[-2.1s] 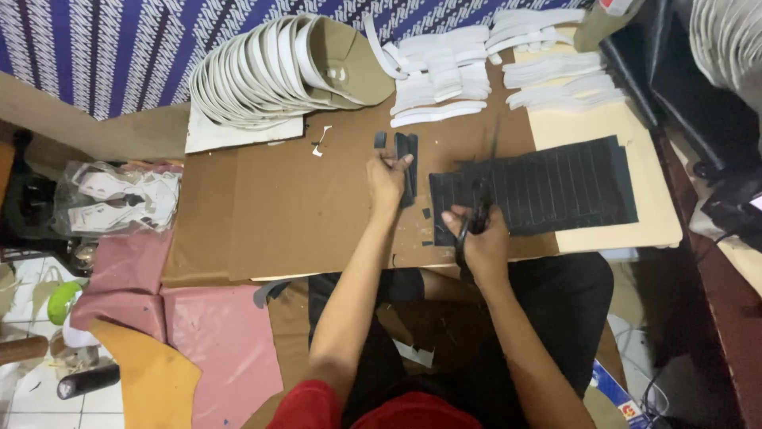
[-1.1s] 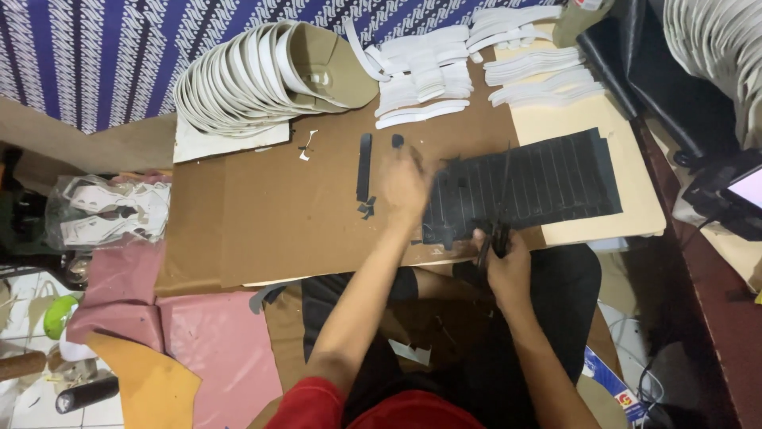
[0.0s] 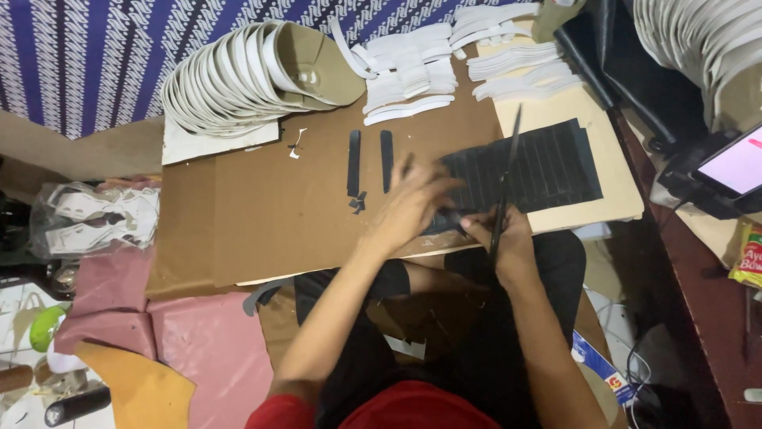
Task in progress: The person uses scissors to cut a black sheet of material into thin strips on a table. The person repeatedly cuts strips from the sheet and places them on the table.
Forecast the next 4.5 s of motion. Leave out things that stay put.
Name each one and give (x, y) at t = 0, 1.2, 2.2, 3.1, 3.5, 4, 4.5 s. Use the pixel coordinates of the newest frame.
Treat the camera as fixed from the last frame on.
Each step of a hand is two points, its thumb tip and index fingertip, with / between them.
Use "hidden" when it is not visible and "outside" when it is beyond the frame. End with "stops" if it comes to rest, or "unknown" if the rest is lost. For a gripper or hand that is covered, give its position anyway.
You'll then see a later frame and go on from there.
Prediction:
black scissors: (500, 209) (443, 263) (444, 266) (466, 241) (444, 262) (449, 255) (451, 254)
thin black strip: (450, 218) (420, 196) (422, 199) (426, 213) (423, 220) (436, 247) (438, 252)
left hand: (450, 199)/(458, 188) (422, 208)/(419, 184) (425, 210)/(421, 185) (423, 219)/(418, 195) (422, 214)/(415, 191) (436, 229)/(430, 207) (440, 232)/(434, 209)
right hand: (462, 222)/(486, 219) (439, 289)/(440, 301) (437, 287)/(443, 308) (433, 271)/(447, 263) (441, 276)/(429, 289) (446, 265)/(435, 245) (452, 269)/(437, 242)

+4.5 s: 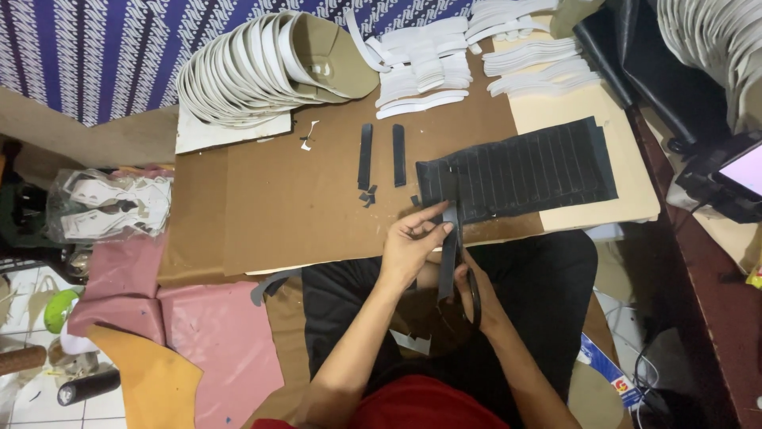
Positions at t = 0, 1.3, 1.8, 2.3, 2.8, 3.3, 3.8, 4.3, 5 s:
black scissors: (461, 253) (458, 250) (459, 256) (459, 257) (458, 258) (453, 256) (455, 252) (455, 252) (481, 220)
thin black strip: (448, 250) (432, 217) (422, 211) (422, 209) (415, 198) (421, 191) (430, 197) (428, 181) (444, 224)
left hand: (450, 229)/(443, 206) (438, 216)/(438, 218) (432, 213)/(436, 213) (428, 211)/(436, 210) (429, 194)/(431, 182) (438, 201)/(428, 195) (441, 205)/(427, 190) (442, 202)/(430, 180) (442, 212)/(438, 193)
right hand: (462, 268)/(446, 240) (469, 269)/(449, 284) (468, 272)/(456, 292) (467, 272)/(460, 300) (469, 271)/(455, 301) (455, 271)/(442, 299) (460, 266)/(440, 283) (459, 265)/(446, 289) (443, 246)/(458, 237)

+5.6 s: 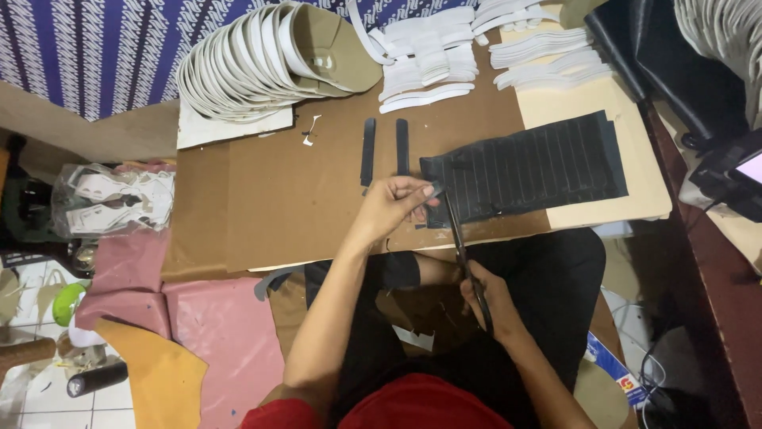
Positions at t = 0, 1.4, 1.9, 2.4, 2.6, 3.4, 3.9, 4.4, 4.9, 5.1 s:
black scissors: (463, 256) (482, 235) (511, 202) (475, 203) (489, 222) (500, 237) (504, 228) (523, 232) (508, 232) (516, 238)
thin black strip: (426, 198) (433, 221) (450, 211) (426, 210) (372, 156) (370, 145) (365, 150) stops
left hand: (431, 193)/(434, 188) (423, 194)/(426, 187) (420, 225)/(411, 222) (423, 212)/(424, 206) (364, 161)/(371, 159) (378, 151)/(362, 140) (473, 198)/(460, 163) (460, 243)/(453, 250) (495, 194)/(481, 162) (494, 235)/(508, 207)
right hand: (463, 273)/(454, 286) (470, 251)/(461, 262) (469, 210)/(477, 213) (445, 226)/(464, 221) (456, 231)/(477, 235) (472, 255)/(487, 257) (477, 237)/(486, 243) (496, 229)/(507, 242) (484, 238)/(491, 245) (490, 236)/(495, 245)

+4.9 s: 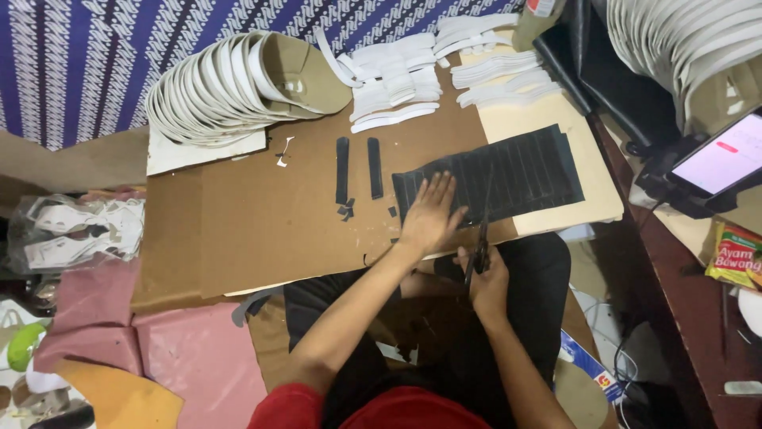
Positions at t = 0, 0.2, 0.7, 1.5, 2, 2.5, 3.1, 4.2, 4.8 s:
black scissors: (482, 242) (489, 247) (498, 249) (491, 255) (443, 302) (436, 279) (436, 281) (434, 275) (433, 267)
black sheet with ruled lines: (488, 180) (488, 180) (488, 180) (492, 188) (492, 183) (493, 185) (494, 185) (493, 191) (496, 193)
left hand: (467, 208)/(452, 179) (470, 246)/(480, 218) (427, 200)/(409, 174) (412, 224)/(404, 188) (413, 233)/(413, 211) (420, 240)/(413, 218) (423, 242)/(414, 219) (423, 243)/(413, 220) (420, 235)/(408, 210)
right hand: (461, 249)/(468, 255) (466, 247)/(471, 255) (471, 256)/(478, 265) (467, 262)/(474, 272) (442, 315)/(436, 338) (433, 291)/(433, 320) (435, 290)/(437, 323) (431, 282)/(434, 317) (431, 271)/(430, 305)

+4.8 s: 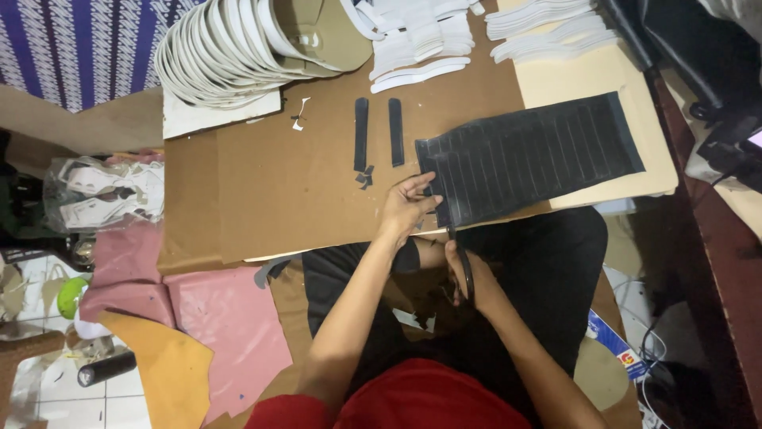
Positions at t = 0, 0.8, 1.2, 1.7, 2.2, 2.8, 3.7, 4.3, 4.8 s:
black scissors: (454, 236) (456, 228) (456, 226) (453, 217) (452, 231) (454, 228) (455, 228) (455, 231) (457, 234)
thin black strip: hidden hidden hidden hidden (421, 203) (435, 210) (434, 208) (425, 199) (422, 194)
left hand: (442, 201)/(430, 174) (439, 192)/(428, 164) (439, 191)/(428, 163) (439, 191)/(427, 164) (433, 179)/(429, 174) (439, 190)/(443, 192) (438, 189)/(441, 193) stops
right hand: (451, 240)/(448, 275) (449, 226)/(448, 267) (449, 223)/(449, 262) (442, 216)/(443, 254) (457, 252)/(438, 248) (458, 252)/(434, 251) (456, 253)/(438, 250) (461, 257)/(445, 259) (462, 258)/(454, 271)

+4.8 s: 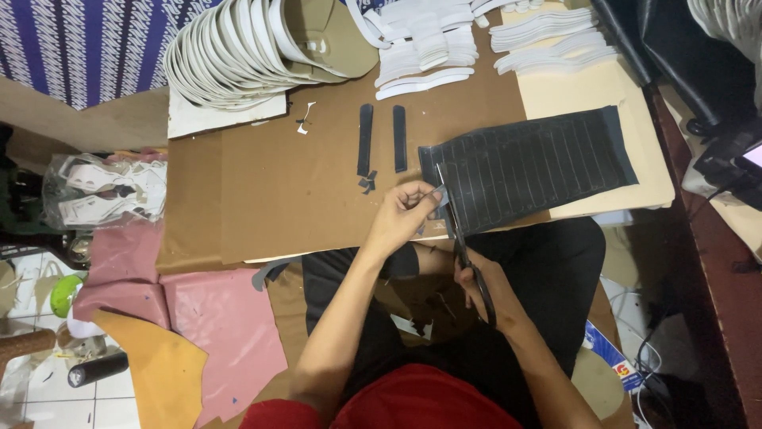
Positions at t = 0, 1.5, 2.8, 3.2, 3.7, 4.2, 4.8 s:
thin black strip: (426, 204) (423, 177) (436, 168) (434, 161) (443, 173) (440, 178) (450, 192)
left hand: (436, 200)/(441, 200) (450, 196)/(436, 178) (447, 202)/(442, 161) (440, 190)/(434, 152) (452, 205)/(447, 159) (442, 191)/(434, 150) (452, 205)/(443, 162)
right hand: (465, 268)/(456, 280) (460, 265)/(440, 273) (463, 266)/(458, 291) (453, 268)/(457, 294) (458, 267)/(456, 293) (452, 271)/(454, 296) (450, 275)/(456, 290)

